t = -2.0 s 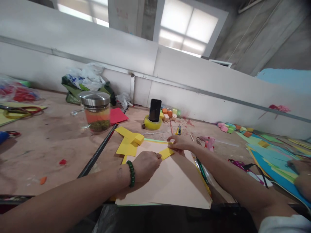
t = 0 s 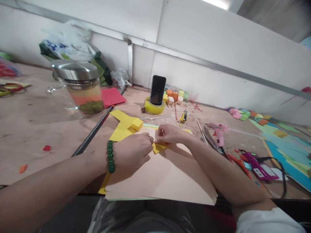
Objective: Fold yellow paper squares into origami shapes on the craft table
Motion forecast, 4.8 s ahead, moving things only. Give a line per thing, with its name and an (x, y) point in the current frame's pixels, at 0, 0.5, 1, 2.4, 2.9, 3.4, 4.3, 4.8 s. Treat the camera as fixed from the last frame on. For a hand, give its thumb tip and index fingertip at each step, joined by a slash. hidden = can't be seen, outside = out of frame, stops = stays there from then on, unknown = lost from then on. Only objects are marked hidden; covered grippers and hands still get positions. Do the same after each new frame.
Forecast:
folded yellow origami paper: (160, 148) (164, 144) (160, 147) (164, 142) (162, 145) (163, 141) stops
right hand: (156, 142)/(160, 139) (166, 137)/(168, 134) (158, 141)/(161, 138) (170, 143)/(174, 135) (169, 144)/(169, 129) (168, 146)/(169, 128) (169, 143)/(171, 126) (176, 143)/(173, 127)

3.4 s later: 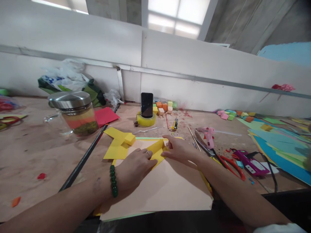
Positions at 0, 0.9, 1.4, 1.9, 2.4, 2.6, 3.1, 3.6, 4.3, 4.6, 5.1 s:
folded yellow origami paper: (156, 151) (156, 152) (157, 154) (156, 155) (153, 153) (152, 149) (156, 146) (156, 148) (154, 146) stops
left hand: (154, 166)/(153, 168) (148, 174)/(146, 178) (150, 173)/(144, 181) (147, 153)/(145, 159) (145, 153)/(151, 136) (146, 153)/(156, 140) (143, 151)/(150, 136) (143, 154)/(149, 157) (144, 148)/(151, 136) (145, 149)/(149, 148) (145, 158)/(142, 165)
right hand: (162, 156)/(161, 138) (162, 153)/(164, 136) (170, 152)/(166, 136) (170, 147)/(163, 138) (162, 154)/(160, 151) (156, 162)/(153, 151) (164, 145)/(157, 139) (167, 140)/(162, 134) (164, 148)/(157, 140) (161, 149)/(156, 150) (169, 153)/(167, 157)

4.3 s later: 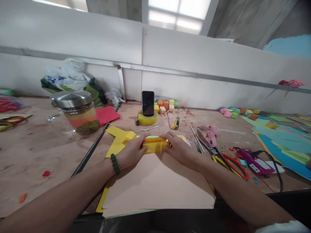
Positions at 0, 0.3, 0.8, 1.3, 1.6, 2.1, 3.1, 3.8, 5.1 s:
folded yellow origami paper: (155, 145) (154, 143) (155, 144) (154, 144) (155, 143) (153, 137) (154, 146) (155, 146) (158, 139)
left hand: (145, 147)/(152, 134) (146, 148)/(150, 146) (146, 156)/(144, 163) (143, 154)/(141, 162) (147, 153)/(151, 147) (153, 146)/(151, 137) (153, 150)/(151, 126) (154, 143)/(155, 145) (150, 148)/(152, 126)
right hand: (165, 146)/(158, 139) (163, 148)/(157, 148) (171, 151)/(169, 155) (174, 142)/(172, 145) (164, 143)/(162, 141) (164, 146)/(162, 143) (161, 148)/(158, 141) (166, 138)/(163, 127) (165, 143)/(159, 139)

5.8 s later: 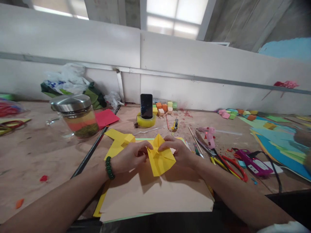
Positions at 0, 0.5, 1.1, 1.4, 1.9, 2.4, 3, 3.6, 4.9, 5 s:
folded yellow origami paper: (160, 157) (157, 144) (154, 142) (153, 142) (155, 140) (154, 138) (154, 138) (153, 136) (153, 139) (154, 140)
left hand: (144, 155)/(154, 150) (148, 149)/(152, 149) (153, 146)/(153, 148) (154, 147)/(156, 146) (153, 146)/(153, 147) (152, 145)/(153, 145) (152, 144)/(150, 142) (149, 138)/(142, 130) (152, 143)/(151, 141) (152, 144)/(151, 141)
right hand: (161, 154)/(160, 153) (161, 152)/(158, 147) (159, 149)/(157, 144) (158, 146)/(156, 144) (159, 145)/(155, 141) (159, 142)/(156, 143) (159, 143)/(157, 144) (160, 142)/(155, 141) (158, 142)/(155, 142) (158, 143)/(156, 142)

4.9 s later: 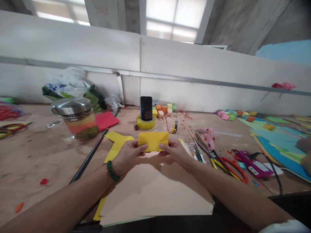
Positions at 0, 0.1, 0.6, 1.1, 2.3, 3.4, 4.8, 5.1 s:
folded yellow origami paper: (154, 141) (154, 142) (153, 143) (153, 144) (153, 147) (152, 149) (155, 156) (157, 155)
left hand: (152, 145)/(151, 144) (152, 146)/(151, 144) (152, 146)/(151, 144) (152, 147)/(151, 146) (151, 147)/(151, 147) (152, 147)/(147, 153) (156, 158)/(156, 148) (159, 163)/(156, 140)
right hand: (158, 144)/(155, 144) (158, 145)/(156, 144) (158, 146)/(155, 146) (158, 148)/(155, 148) (159, 149)/(155, 147) (165, 153)/(157, 153) (155, 164)/(151, 141) (159, 162)/(153, 152)

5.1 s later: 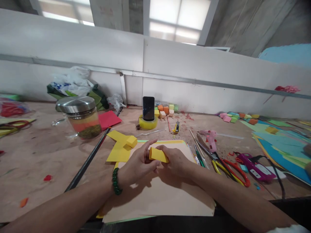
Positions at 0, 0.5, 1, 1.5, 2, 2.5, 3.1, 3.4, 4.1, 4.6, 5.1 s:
folded yellow origami paper: (158, 155) (160, 155) (159, 156) (158, 158) (163, 155) (161, 157) (163, 161) (165, 164) (165, 162) (164, 161) (166, 166)
left hand: (161, 163)/(158, 140) (164, 162)/(164, 146) (163, 159)/(158, 152) (154, 161)/(156, 137) (161, 160)/(155, 160) (159, 159)/(152, 166) (157, 161)/(150, 170) (158, 162)/(152, 172) (166, 163)/(157, 169) stops
right hand: (160, 162)/(155, 151) (161, 160)/(154, 148) (161, 159)/(154, 148) (158, 169)/(151, 154) (162, 153)/(162, 156) (161, 157)/(161, 160) (159, 156)/(158, 159) (159, 157)/(160, 160) (160, 153)/(162, 158) (158, 156)/(161, 163) (158, 162)/(166, 168)

